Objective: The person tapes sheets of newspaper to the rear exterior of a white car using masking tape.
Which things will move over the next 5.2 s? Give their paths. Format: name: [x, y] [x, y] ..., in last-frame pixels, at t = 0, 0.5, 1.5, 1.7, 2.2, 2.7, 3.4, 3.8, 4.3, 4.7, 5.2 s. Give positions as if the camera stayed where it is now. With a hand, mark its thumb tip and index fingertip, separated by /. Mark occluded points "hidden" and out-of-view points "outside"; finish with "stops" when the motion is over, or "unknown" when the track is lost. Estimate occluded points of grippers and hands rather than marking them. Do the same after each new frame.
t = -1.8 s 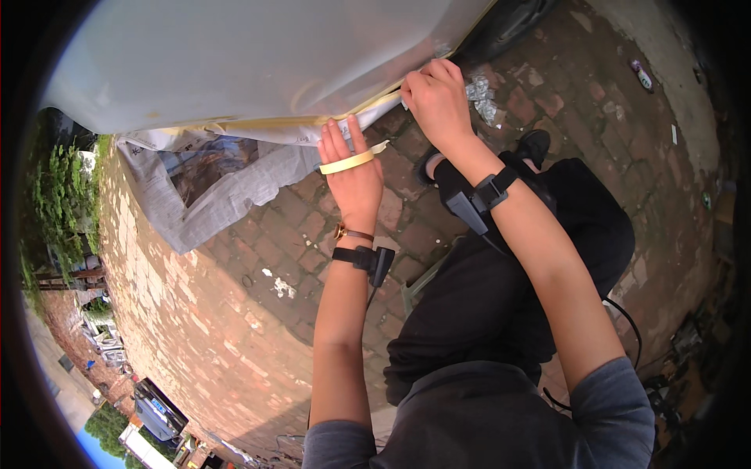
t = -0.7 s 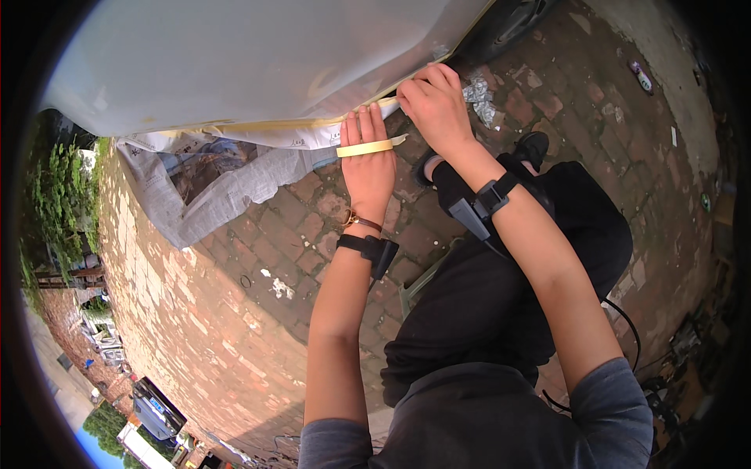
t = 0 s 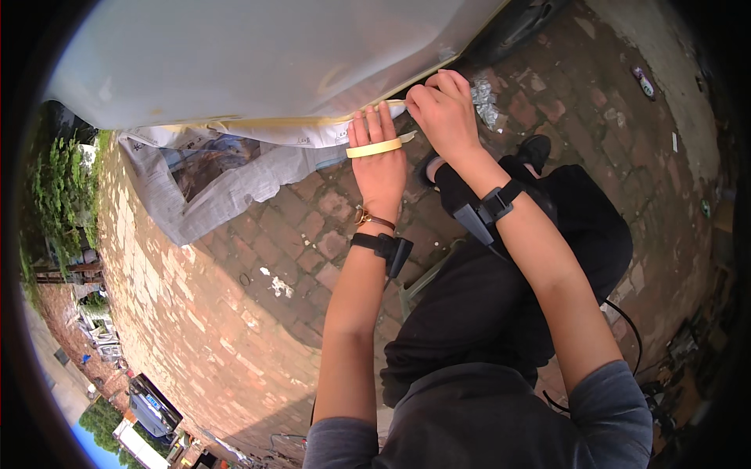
roll of yellow masking tape: [375, 148] [376, 148] [377, 148] [378, 147] [378, 148] [365, 177] [292, 137] [195, 154] [216, 192] [320, 276] [295, 316]
newspaper sheet with blue photo: [211, 172] [211, 172] [211, 172] [211, 172] [211, 172] [211, 172] [211, 172] [198, 173] [197, 149] [221, 154] [232, 150]
crumpled newspaper sheet: [322, 136] [322, 136] [329, 137] [330, 135] [328, 137] [318, 137] [308, 151] [274, 181] stops
left hand: [392, 141]/[383, 104] [394, 141]/[383, 104] [396, 140]/[388, 103] [396, 140]/[388, 103] [394, 140]/[388, 103] [389, 160]/[368, 124] [322, 116]/[313, 117] [198, 125]/[172, 129] [210, 170]/[221, 161] [327, 265]/[334, 259] [301, 305]/[293, 294]
right hand: [412, 101]/[414, 98] [400, 103]/[405, 99] [405, 107]/[412, 87] [410, 100]/[420, 86] [410, 88]/[423, 91] [388, 112]/[391, 111] [370, 112]/[385, 114] [357, 141]/[356, 123] [250, 160]/[215, 141] [213, 125]/[168, 105] [207, 117]/[169, 100]

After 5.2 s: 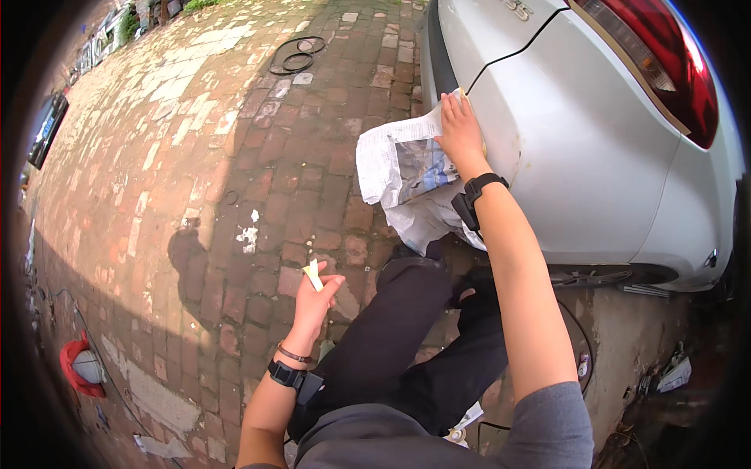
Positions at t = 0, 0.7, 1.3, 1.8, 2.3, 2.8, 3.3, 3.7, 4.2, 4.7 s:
roll of yellow masking tape: [313, 276] [371, 235] [383, 215] [420, 210] [417, 235] [412, 242] hidden hidden hidden hidden
newspaper sheet with blue photo: [415, 162] [420, 162] [443, 158] [448, 154] [457, 165] [440, 160] [440, 160] [437, 161] [452, 145] [459, 150]
crumpled newspaper sheet: [425, 219] [432, 223] [443, 219] [442, 212] [459, 218] [454, 205] [454, 205] [454, 205] [420, 207] [428, 207]
short strip of masking tape: hidden hidden hidden hidden hidden hidden [420, 237] [411, 176] [420, 152] [407, 164]
left hand: [339, 276]/[328, 262] [378, 222]/[377, 223] [394, 212]/[392, 212] [437, 212]/[430, 197] [423, 235]/[421, 234] [421, 247]/[423, 243] [420, 240]/[420, 239] [426, 245]/[424, 234] [427, 192]/[421, 193] [423, 176]/[427, 180]
right hand: [439, 136]/[447, 102] [442, 137]/[452, 114] [445, 177]/[442, 149] [444, 186]/[435, 168] [431, 227]/[431, 215] [431, 236]/[432, 233] [426, 237]/[428, 235] [441, 196]/[415, 175] [446, 170]/[428, 151] [431, 181]/[412, 163]

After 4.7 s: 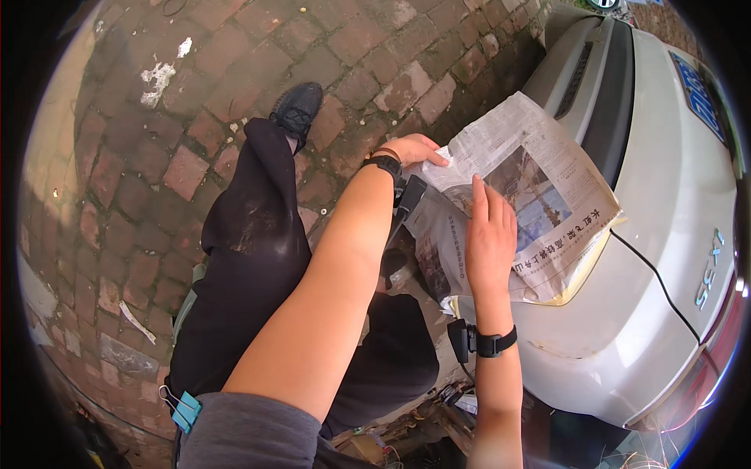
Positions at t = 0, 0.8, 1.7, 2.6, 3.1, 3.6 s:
newspaper sheet with blue photo: [524, 197] [535, 182] [531, 183] [525, 180] [521, 184] [534, 197]
crumpled newspaper sheet: [439, 229] [422, 213] [420, 206] [419, 204] [419, 204] [441, 274]
short strip of masking tape: [476, 177] [480, 193] [501, 202] stops
left hand: [447, 158]/[441, 157] [477, 202]/[472, 187] [494, 199]/[476, 168] [506, 208]/[475, 168] [502, 199]/[473, 167] [443, 215]/[437, 177]
right hand: [476, 216]/[479, 176] [491, 197]/[497, 182] [505, 192]/[493, 180] [494, 172]/[479, 141] [535, 129]/[537, 109] [496, 257]/[504, 239]

